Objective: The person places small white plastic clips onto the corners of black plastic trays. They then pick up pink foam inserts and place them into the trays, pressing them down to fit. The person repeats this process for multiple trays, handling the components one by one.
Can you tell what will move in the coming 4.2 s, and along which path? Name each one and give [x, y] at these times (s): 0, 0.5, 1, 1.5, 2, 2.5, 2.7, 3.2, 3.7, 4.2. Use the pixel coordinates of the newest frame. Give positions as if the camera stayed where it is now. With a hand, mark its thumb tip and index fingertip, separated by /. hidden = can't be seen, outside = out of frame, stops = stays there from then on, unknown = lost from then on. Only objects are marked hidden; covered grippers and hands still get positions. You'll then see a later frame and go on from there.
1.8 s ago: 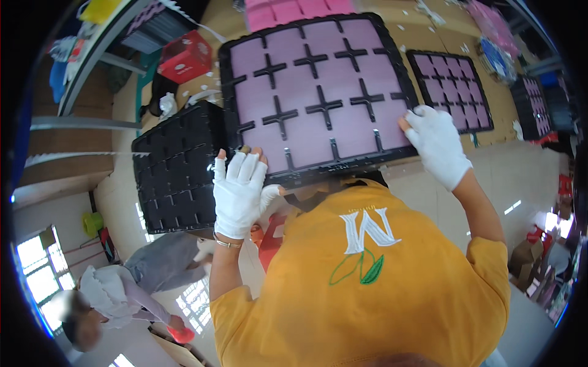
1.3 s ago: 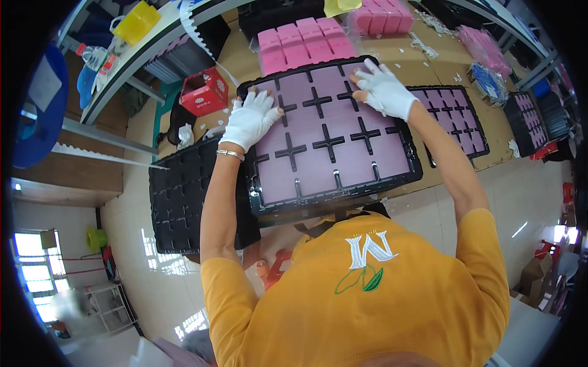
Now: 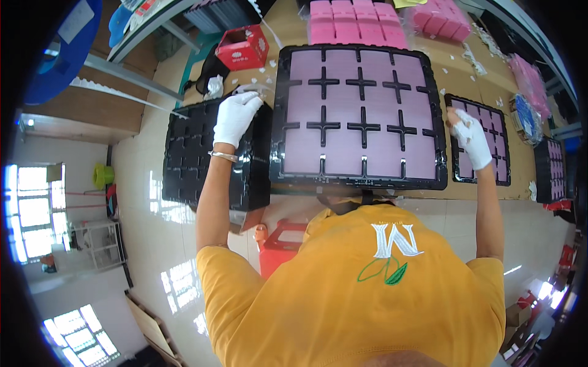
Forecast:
black plastic tray lined with pink foam: [362, 108] [367, 102] [477, 121] [474, 148] [471, 147] [486, 138] stops
strip of white clips: [259, 13] [259, 13] [259, 13] [259, 13] [259, 13] [259, 13] [259, 13] outside outside [258, 5]
small white clip: hidden hidden hidden hidden hidden hidden hidden hidden [266, 26] [278, 48]
left hand: [261, 97]/[262, 95] [259, 104]/[259, 103] [439, 84]/[431, 84] [435, 145]/[431, 141] [430, 150]/[426, 154] [457, 94]/[451, 92] [289, 34]/[284, 30] [265, 27]/[268, 14] [274, 34]/[272, 23] [267, 35]/[254, 22]
right hand: [449, 116]/[447, 112] [443, 124]/[445, 131] [501, 149]/[496, 146] [501, 161]/[500, 161] [498, 159]/[497, 159] [492, 135]/[492, 132] [486, 123]/[485, 118] [366, 16]/[359, 14] [277, 25]/[281, 26] [292, 44]/[296, 45]

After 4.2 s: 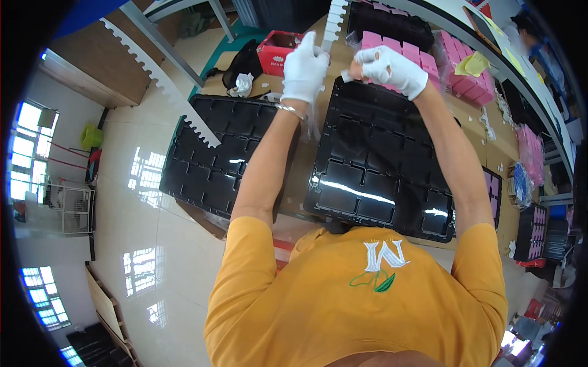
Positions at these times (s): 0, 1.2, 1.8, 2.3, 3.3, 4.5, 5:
strip of white clips: [334, 20] [342, 12] [341, 9] [340, 6] [326, 3] [330, 0] [330, 8]
small white clip: [346, 75] [354, 101] stops
small white clip: hidden [335, 40] [342, 184] [333, 189] stops
small white clip: hidden hidden hidden hidden hidden [324, 20] [396, 100]
left hand: [328, 54]/[318, 35] [329, 49]/[326, 47] [328, 35]/[325, 35] [329, 38]/[334, 41] [307, 28]/[310, 30] [320, 35]/[325, 39] [292, 55]/[282, 43]
right hand: [356, 75]/[357, 76] [338, 37]/[341, 44] [349, 184]/[353, 178] [344, 139]/[346, 136] [446, 126]/[447, 124] [323, 19]/[330, 30] [404, 103]/[404, 103]

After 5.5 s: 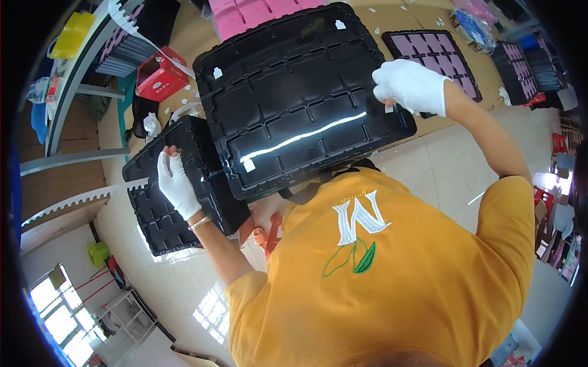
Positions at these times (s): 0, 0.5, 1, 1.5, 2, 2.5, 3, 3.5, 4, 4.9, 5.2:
small white clip: [249, 165] [249, 165] [249, 165] [249, 165] [249, 165] [249, 165] [249, 165] [248, 166] [222, 177] hidden hidden
left hand: [173, 153]/[166, 147] [204, 188]/[194, 183] [215, 185]/[205, 181] [211, 177]/[202, 173] [255, 165]/[209, 160] [236, 168]/[220, 155] [246, 169]/[237, 161] [240, 167]/[238, 159] [213, 187]/[210, 181] [211, 75]/[211, 75] [209, 78]/[211, 74]
right hand: [396, 99]/[394, 96] [409, 116]/[387, 106] [388, 110]/[384, 104] [389, 111]/[392, 105] [390, 103]/[398, 97] [390, 102]/[397, 97] [390, 104]/[396, 98] [391, 102]/[397, 97] [393, 102]/[400, 98] [391, 105]/[396, 101] [390, 105]/[396, 102]

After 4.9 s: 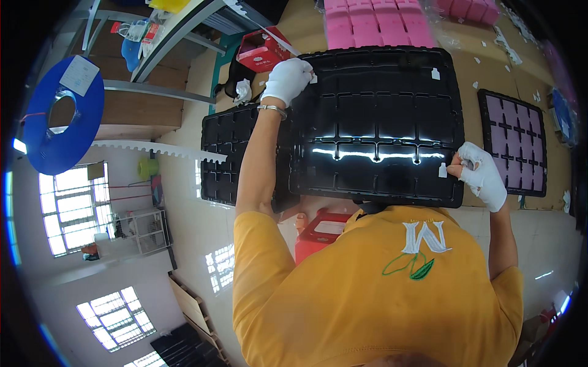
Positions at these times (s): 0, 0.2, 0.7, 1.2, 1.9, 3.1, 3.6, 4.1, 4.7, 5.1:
small white clip: [435, 74] [435, 74] [435, 74] [435, 74] [435, 74] [435, 74] [435, 74] [434, 75] [448, 156] hidden
left hand: [310, 73]/[309, 71] [307, 74]/[311, 70] [309, 73]/[310, 69] [308, 77]/[309, 74] [310, 73]/[310, 70] [425, 70]/[420, 65] [419, 68]/[417, 66] [418, 64]/[417, 63] [422, 143]/[427, 138] [424, 162]/[424, 161]
right hand: [452, 170]/[459, 168] [451, 170]/[459, 169] [450, 170]/[459, 168] [450, 170]/[457, 168] [450, 169]/[457, 167] [453, 174]/[456, 169] [467, 162]/[469, 160] [464, 168]/[467, 166] [474, 174]/[477, 177] [467, 174]/[472, 175]

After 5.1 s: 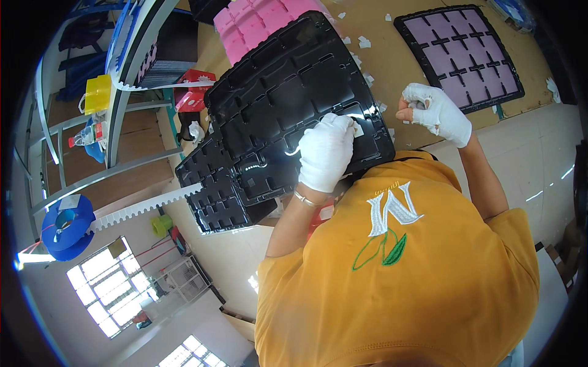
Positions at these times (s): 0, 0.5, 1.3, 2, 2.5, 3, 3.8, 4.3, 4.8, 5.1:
left hand: [347, 128]/[348, 126] [345, 133]/[348, 121] [354, 145]/[358, 142] [207, 115]/[204, 110] [195, 62]/[190, 54] [146, 87]/[145, 87] [253, 63]/[246, 64] [233, 51]/[236, 56] [224, 31]/[226, 42] [221, 27]/[223, 37]
right hand: [400, 116]/[409, 115] [399, 114]/[406, 112] [407, 121]/[416, 120] [395, 76]/[395, 72] outside outside [337, 10]/[322, 4] outside [304, 0]/outside [268, 24]/[261, 14]

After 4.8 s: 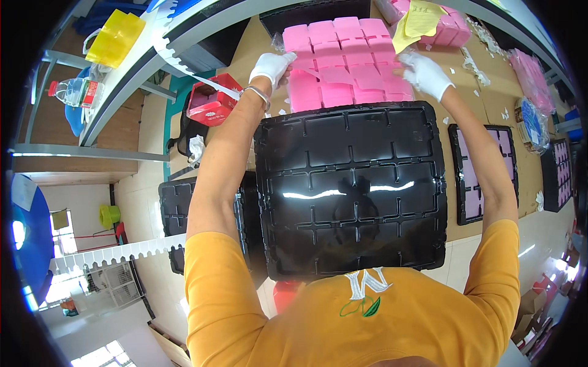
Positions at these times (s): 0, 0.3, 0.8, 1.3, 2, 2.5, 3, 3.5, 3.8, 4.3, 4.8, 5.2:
pink foam insert sheet: [345, 62] [338, 56] [332, 55] [334, 45] [333, 34] [346, 143] [352, 192] [353, 196] [353, 192] stops
left hand: [295, 55]/[289, 68] [296, 48]/[292, 61] [291, 53]/[289, 71] [303, 54]/[297, 24] [277, 42]/[278, 36] [271, 181]/[275, 179] [280, 242]/[284, 247] [282, 250]/[286, 254] [291, 265]/[285, 253] [318, 276]/[301, 241] [307, 275]/[299, 252] [299, 184]/[284, 152]
right hand: [394, 72]/[394, 56] [346, 75]/[342, 59] [340, 70]/[348, 66] [336, 55]/[340, 52] [396, 51]/[395, 38] [436, 165]/[431, 164] [426, 234]/[420, 230] [426, 242]/[423, 238] [429, 246]/[425, 239] [398, 268]/[414, 229] [412, 265]/[429, 231] [406, 170]/[414, 133]

